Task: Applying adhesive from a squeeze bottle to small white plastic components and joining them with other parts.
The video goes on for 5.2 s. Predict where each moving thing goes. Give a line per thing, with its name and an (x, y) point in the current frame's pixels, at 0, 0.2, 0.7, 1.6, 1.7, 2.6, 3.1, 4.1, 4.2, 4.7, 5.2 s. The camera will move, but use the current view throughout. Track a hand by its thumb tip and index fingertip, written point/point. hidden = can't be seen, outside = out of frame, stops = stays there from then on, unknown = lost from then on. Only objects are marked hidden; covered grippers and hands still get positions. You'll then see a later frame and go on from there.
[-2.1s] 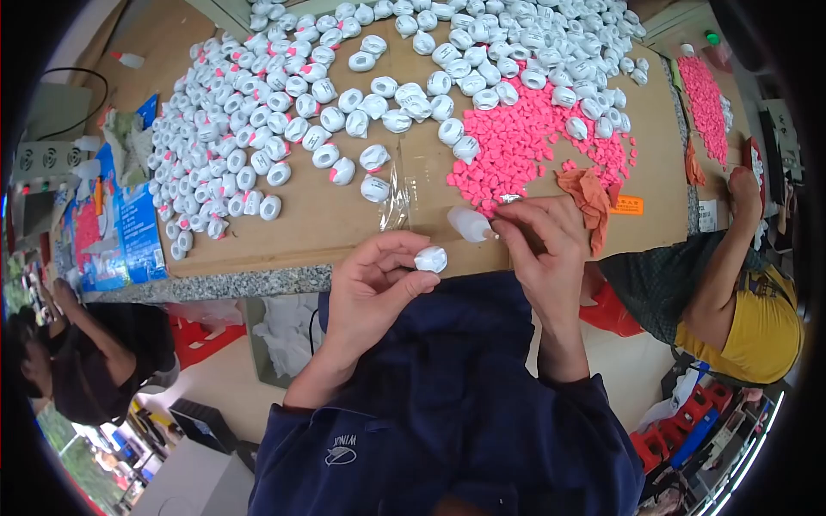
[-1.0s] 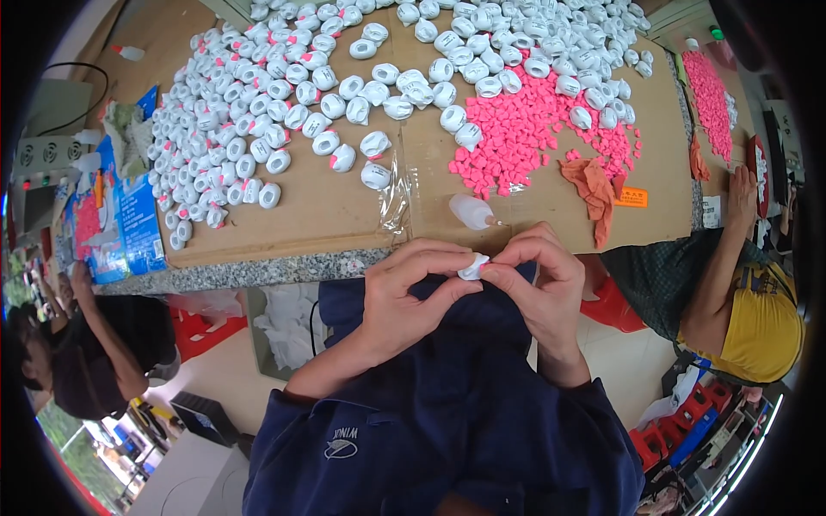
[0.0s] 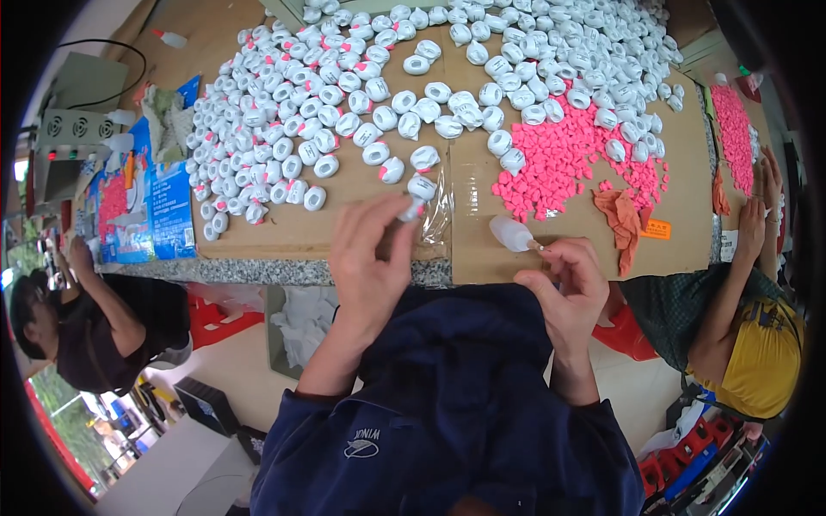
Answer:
translucent glue squeeze bottle: (512, 235) (512, 235) (512, 235) (574, 274) (579, 284) (560, 276) (561, 257) (512, 235) stops
white plastic component: (410, 209) hidden hidden hidden (385, 186) stops
white plastic component: hidden hidden hidden (452, 187) (457, 211) (466, 221) (456, 235) (489, 276) (495, 279) (499, 284) (466, 253)
small pink plastic piece: (419, 212) hidden hidden hidden (375, 194) stops
small pink plastic piece: hidden hidden hidden hidden hidden hidden hidden (532, 275) (516, 289) (496, 272) (476, 254)
left hand: (419, 228)/(411, 205) (418, 208)/(410, 172) (412, 157)/(401, 127) (437, 201)/(448, 164) (445, 221)/(455, 183) (461, 237)/(465, 204) (452, 250)/(453, 217) (480, 288)/(480, 256) (484, 291)/(487, 261) (490, 295)/(497, 275) (468, 276)/(471, 255)
right hand: (520, 278)/(540, 251) (495, 261)/(524, 219) (490, 253)/(516, 214) (543, 287)/(572, 243) (545, 296)/(571, 250) (532, 284)/(549, 248) (537, 270)/(559, 231) (542, 278)/(548, 264) (529, 287)/(536, 271) (514, 288)/(518, 279) (512, 282)/(520, 272)

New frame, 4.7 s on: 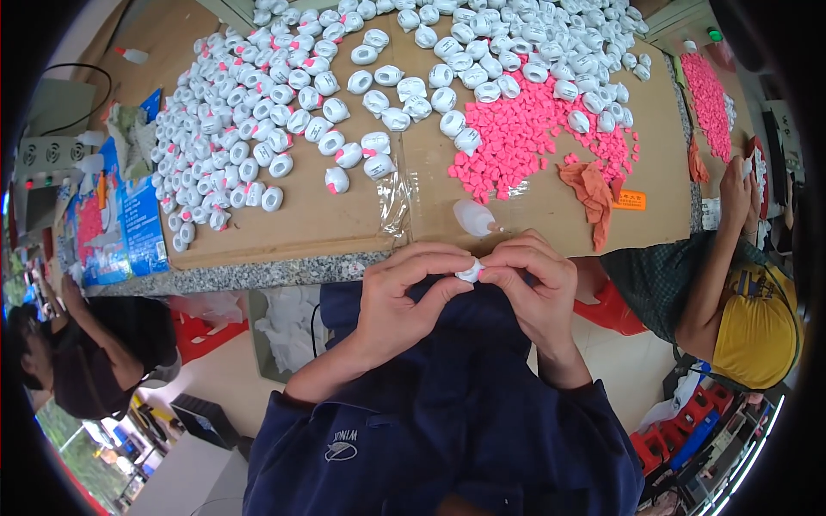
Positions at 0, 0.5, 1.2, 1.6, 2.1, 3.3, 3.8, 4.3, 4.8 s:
translucent glue squeeze bottle: (475, 218) (475, 218) (512, 236) (539, 270) (530, 270) (478, 223) stops
white plastic component: (469, 270) (430, 241) (341, 205) stops
white plastic component: (336, 110) (336, 110) (396, 180) (429, 221) (435, 218) (429, 247) (435, 254) (444, 260) (449, 261)
small pink plastic piece: (464, 258) (441, 241) hidden hidden hidden hidden hidden hidden hidden
small pink plastic piece: hidden hidden hidden hidden hidden hidden (498, 195) (499, 198) (506, 237)
left hand: (460, 282)/(465, 261) (435, 265)/(436, 242) (358, 111)/(357, 91) (417, 231)/(428, 195) (422, 227)/(432, 193) (419, 258)/(425, 226) (427, 265)/(432, 233) (436, 272)/(441, 240) (443, 277)/(445, 243)
right hand: (485, 273)/(488, 264) (482, 267)/(490, 256) (499, 247)/(519, 207) (510, 289)/(526, 238) (502, 285)/(517, 245) (466, 243)/(487, 207) (513, 205)/(519, 198) (514, 206)/(518, 197) (510, 244)/(513, 234)

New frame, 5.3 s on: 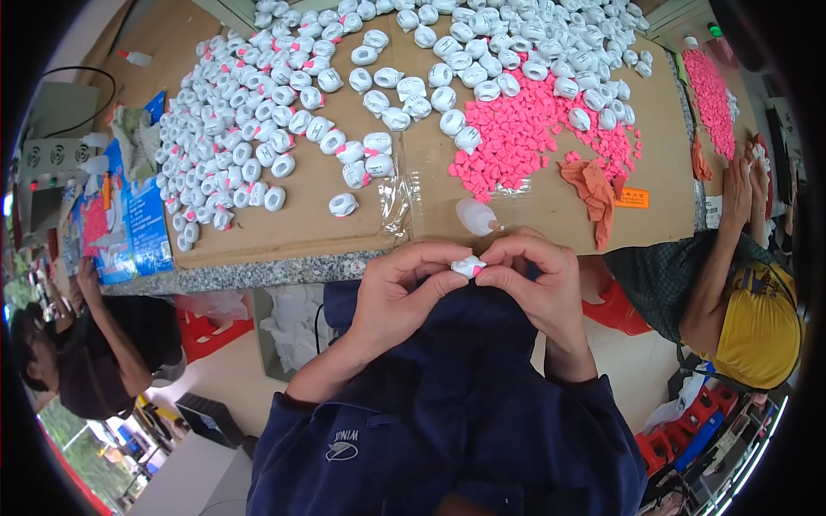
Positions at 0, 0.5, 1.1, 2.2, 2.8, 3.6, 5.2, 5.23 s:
translucent glue squeeze bottle: (476, 217) (476, 217) (476, 217) (533, 274) (532, 268) (524, 232) (477, 216) (477, 216)
white plastic component: (466, 266) (467, 267) (378, 185) (390, 179) stops
white plastic component: (396, 119) (396, 119) (396, 119) (431, 229) (432, 229) (430, 243) (471, 274) (470, 274)
left hand: (457, 278)/(463, 251) (460, 278)/(467, 258) (380, 194)/(380, 165) (430, 246)/(432, 209) (432, 247)/(432, 208) (432, 265)/(428, 225) (465, 288)/(468, 266) (465, 288)/(468, 266)
right hand: (481, 275)/(490, 260) (481, 270)/(487, 260) (488, 254)/(508, 226) (507, 297)/(523, 243) (507, 282)/(521, 241) (509, 246)/(525, 207) (486, 280)/(490, 263) (485, 280)/(489, 264)

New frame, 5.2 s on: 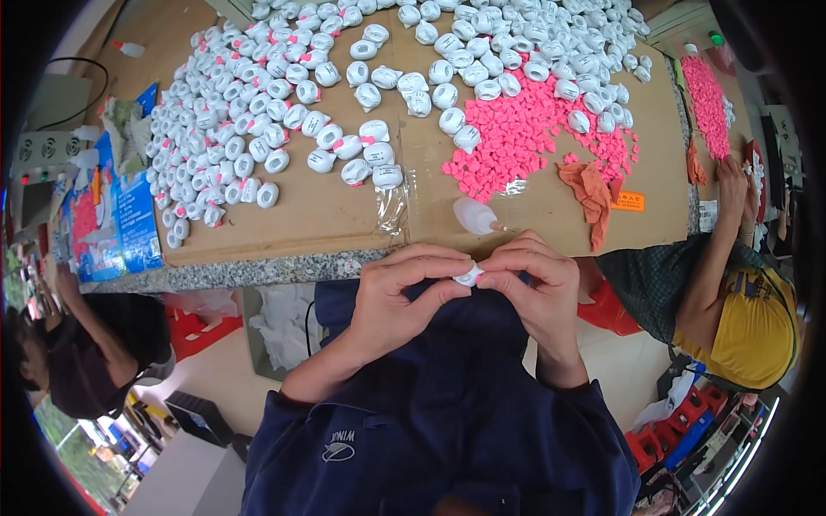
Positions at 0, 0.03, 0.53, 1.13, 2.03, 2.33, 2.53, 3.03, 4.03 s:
translucent glue squeeze bottle: (475, 215) (475, 215) (475, 215) (506, 223) (535, 271) (541, 268) (538, 270) (506, 239) (474, 218)
white plastic component: (467, 275) (466, 275) (445, 263) (360, 187) stops
white plastic component: (467, 138) (467, 138) (467, 138) (468, 134) (437, 228) (438, 226) (436, 224) (424, 227) (457, 263)
small pink plastic piece: (479, 279) (478, 279) (453, 268) hidden hidden hidden hidden hidden hidden
left hand: (460, 289)/(465, 266) (460, 289)/(465, 267) (435, 272)/(439, 256) (466, 159)/(486, 130) (433, 238)/(439, 204) (433, 237)/(437, 202) (431, 237)/(436, 202) (421, 241)/(423, 205) (447, 278)/(448, 245)
right hand: (482, 280)/(487, 264) (481, 281)/(486, 265) (463, 275)/(473, 264) (496, 237)/(514, 202) (510, 283)/(523, 242) (515, 280)/(528, 240) (513, 281)/(525, 244) (495, 252)/(512, 210) (507, 250)/(512, 246)

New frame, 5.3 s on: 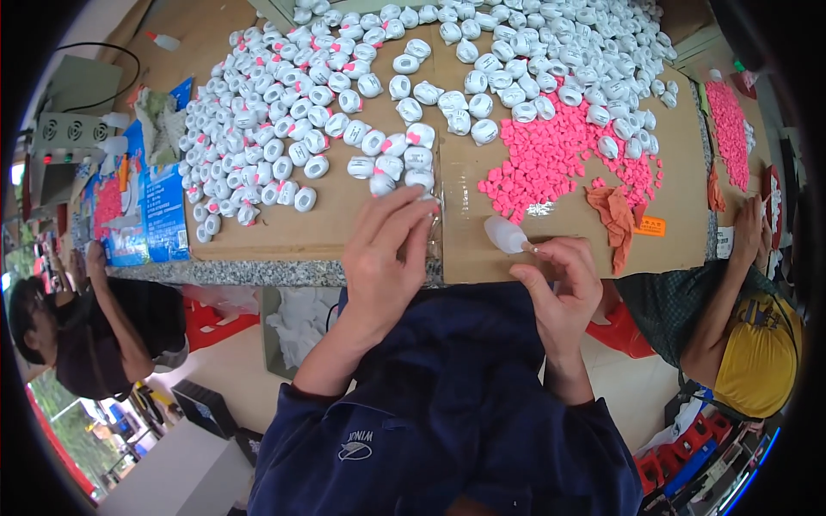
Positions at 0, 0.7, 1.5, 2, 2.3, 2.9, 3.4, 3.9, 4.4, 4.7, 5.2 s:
translucent glue squeeze bottle: (507, 236) (553, 250) (562, 292) (562, 286) (565, 285) (528, 248) (497, 230) stops
white plastic component: (382, 186) (416, 185) stops
white plastic component: (409, 110) (436, 164) (468, 237) (472, 235) (467, 232) (454, 250) (462, 265) (474, 270) (486, 274) (493, 285) (492, 282)
small pink plastic piece: hidden hidden hidden hidden hidden hidden hidden (552, 226) (506, 285) stops
left hand: (429, 223)/(432, 205) (403, 99)/(415, 78) (453, 246)/(462, 217) (461, 248)/(466, 216) (456, 244)/(460, 214) (449, 266)/(448, 234) (454, 280)/(453, 247) unknown
right hand: (514, 270)/(532, 245) (531, 261)/(554, 224) (533, 305)/(551, 262) (535, 301)/(550, 257) (542, 297)/(553, 255) (518, 260)/(537, 226) (560, 215)/(566, 202) (558, 231)/(564, 218) (512, 286)/(522, 272) (507, 292)/(514, 278) (501, 287)/(510, 277)

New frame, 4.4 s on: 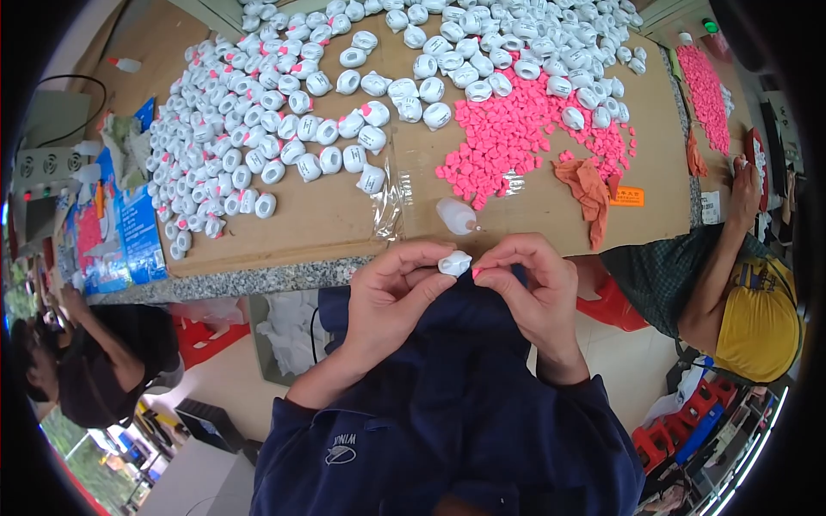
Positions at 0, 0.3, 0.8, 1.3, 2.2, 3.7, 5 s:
translucent glue squeeze bottle: (457, 215) (457, 215) (457, 215) (457, 215) (541, 279) (503, 235) (461, 212)
white plastic component: (454, 263) (463, 273) (462, 271) (368, 180) (372, 185) stops
white plastic component: (409, 110) (409, 110) (409, 110) (409, 110) (411, 241) (424, 250) (455, 265)
left hand: (446, 279)/(445, 248) (449, 282)/(459, 256) (451, 279)/(458, 259) (377, 185)/(370, 158) (428, 271)/(426, 221) (429, 272)/(427, 234) (455, 283)/(451, 248)
right hand: (484, 273)/(492, 257) (479, 279)/(485, 264) (472, 274)/(480, 263) (465, 240)/(489, 205) (508, 301)/(533, 246) (492, 246)/(505, 207) (484, 269)/(481, 259)

